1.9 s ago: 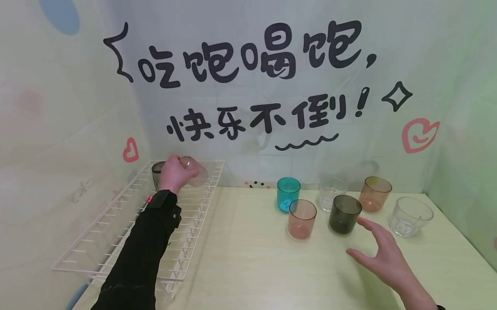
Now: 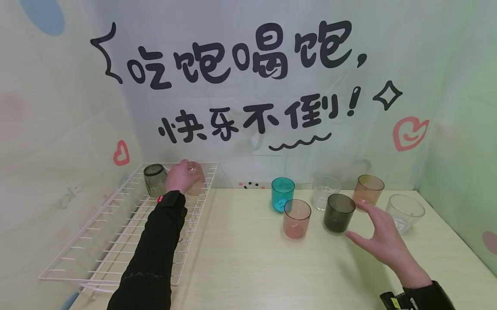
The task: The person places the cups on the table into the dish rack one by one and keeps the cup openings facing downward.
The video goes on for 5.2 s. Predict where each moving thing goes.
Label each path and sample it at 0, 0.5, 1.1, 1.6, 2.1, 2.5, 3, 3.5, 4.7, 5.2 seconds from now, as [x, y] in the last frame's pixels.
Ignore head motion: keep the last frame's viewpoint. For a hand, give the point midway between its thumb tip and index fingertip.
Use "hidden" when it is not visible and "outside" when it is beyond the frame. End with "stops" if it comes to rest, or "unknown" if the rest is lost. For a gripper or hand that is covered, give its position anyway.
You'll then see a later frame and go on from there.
left hand: [195, 168] [194, 165] [189, 159] [193, 157] [197, 157] [201, 160] [208, 162] [218, 168] [241, 186] [245, 193]
right hand: [344, 216] [340, 210] [337, 206] [334, 206] [333, 208] unknown

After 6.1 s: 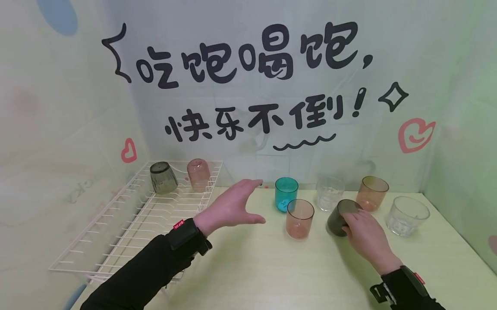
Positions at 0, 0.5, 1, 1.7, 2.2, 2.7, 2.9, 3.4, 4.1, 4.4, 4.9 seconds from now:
tall smoky gray cup: [343, 218] [347, 220] [351, 213] [352, 200] [348, 196] [343, 192] [340, 191] [332, 187] [320, 185] [314, 186] [305, 188]
left hand: [260, 199] [265, 201] [271, 202] [273, 200] [273, 199] [274, 196] [274, 195] [275, 191] [277, 186] stops
right hand: [337, 222] [342, 226] [346, 221] [347, 210] [344, 205] [339, 202] [336, 201] [329, 198] [321, 195] [316, 195] [310, 198]

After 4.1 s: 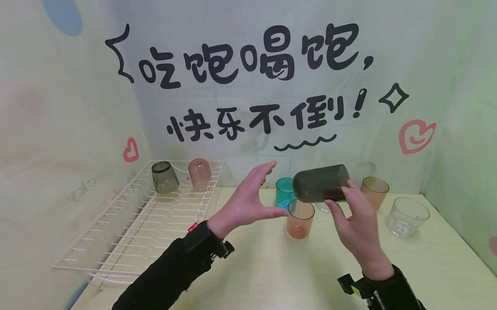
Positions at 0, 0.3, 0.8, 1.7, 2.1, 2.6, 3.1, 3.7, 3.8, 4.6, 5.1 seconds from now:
tall smoky gray cup: [321, 184] [315, 185] [305, 188] [301, 189] [300, 189] [298, 190] [297, 191] [290, 190] [287, 190] [269, 187] [247, 179]
left hand: [278, 185] [278, 184] [280, 185] [283, 189] [283, 187] [281, 187] [280, 188] [273, 187] [271, 186] [252, 183] [234, 177]
right hand: [321, 194] [317, 195] [310, 197] [307, 198] [306, 198] [305, 199] [310, 198] [314, 198] [314, 198] [323, 201] [330, 203]

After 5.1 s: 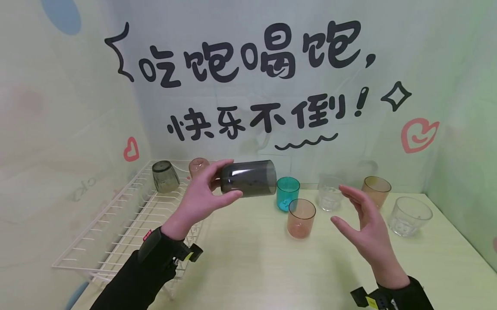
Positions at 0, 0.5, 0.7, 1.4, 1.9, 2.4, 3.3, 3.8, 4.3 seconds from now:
tall smoky gray cup: [248, 178] [232, 172] [225, 171] [207, 171] [195, 171] [186, 172] [170, 181] [165, 185] [159, 188]
left hand: [234, 177] [218, 170] [213, 170] [195, 168] [185, 168] [175, 169] [166, 177] [161, 179] [155, 183]
right hand: [332, 203] [341, 205] [343, 205] [351, 206] [357, 206] [364, 207] [371, 209] [374, 210] [375, 210]

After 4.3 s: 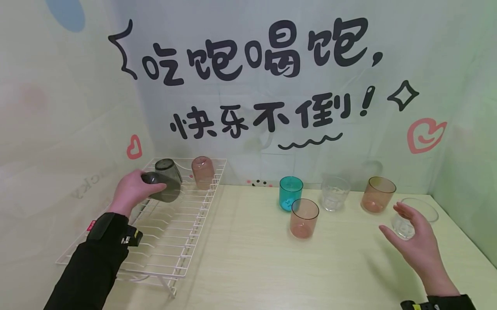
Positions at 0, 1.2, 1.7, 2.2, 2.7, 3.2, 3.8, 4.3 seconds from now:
tall smoky gray cup: [162, 187] [154, 192] [153, 193] [153, 193] [154, 192] [153, 192] [149, 193] [149, 193]
right hand: [380, 212] [382, 212] [382, 206] [379, 205] [380, 202] [385, 201] [389, 203] [391, 205]

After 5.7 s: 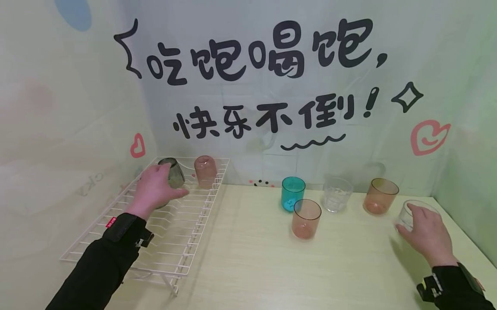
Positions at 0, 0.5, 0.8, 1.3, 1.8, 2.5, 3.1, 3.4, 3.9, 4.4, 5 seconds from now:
wide clear glass: [417, 220] [417, 220] [417, 221] [418, 222] [418, 221] [421, 224] [410, 219] [400, 210] [387, 198] [374, 192] [354, 188]
left hand: [178, 178] [186, 180] [193, 184] [206, 186] [213, 183] [226, 185] [235, 185] [236, 185] [240, 184] [246, 184] [253, 185]
right hand: [394, 214] [396, 217] [397, 218] [400, 220] [402, 222] [405, 225] [395, 220] [385, 214] [376, 207] [363, 202] [349, 199]

